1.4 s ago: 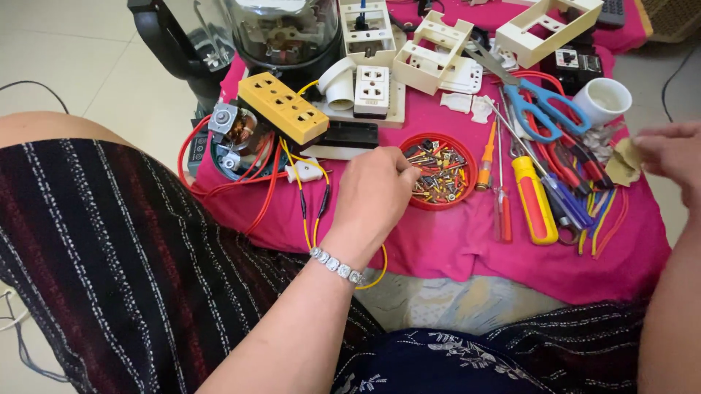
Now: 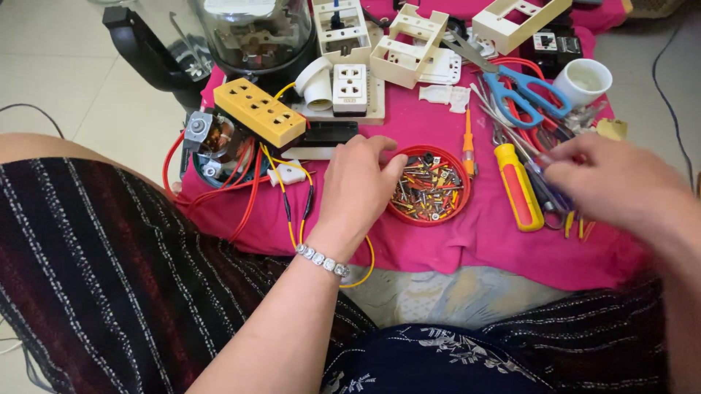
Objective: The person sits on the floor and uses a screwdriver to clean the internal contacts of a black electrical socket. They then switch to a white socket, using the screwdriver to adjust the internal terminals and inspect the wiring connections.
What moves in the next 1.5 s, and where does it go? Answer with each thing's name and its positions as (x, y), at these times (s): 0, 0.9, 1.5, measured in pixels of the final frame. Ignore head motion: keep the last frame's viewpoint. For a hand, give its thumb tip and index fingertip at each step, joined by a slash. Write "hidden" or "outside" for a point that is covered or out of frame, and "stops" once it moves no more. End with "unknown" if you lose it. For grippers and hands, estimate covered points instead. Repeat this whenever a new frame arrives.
red-handled screwdriver: (533, 160) (515, 134) (485, 149)
left hand: (398, 161)/(390, 148) (388, 145)/(379, 156) (382, 169)/(386, 171)
right hand: (550, 169)/(563, 163) (525, 160)/(526, 137) (487, 168)/(484, 154)

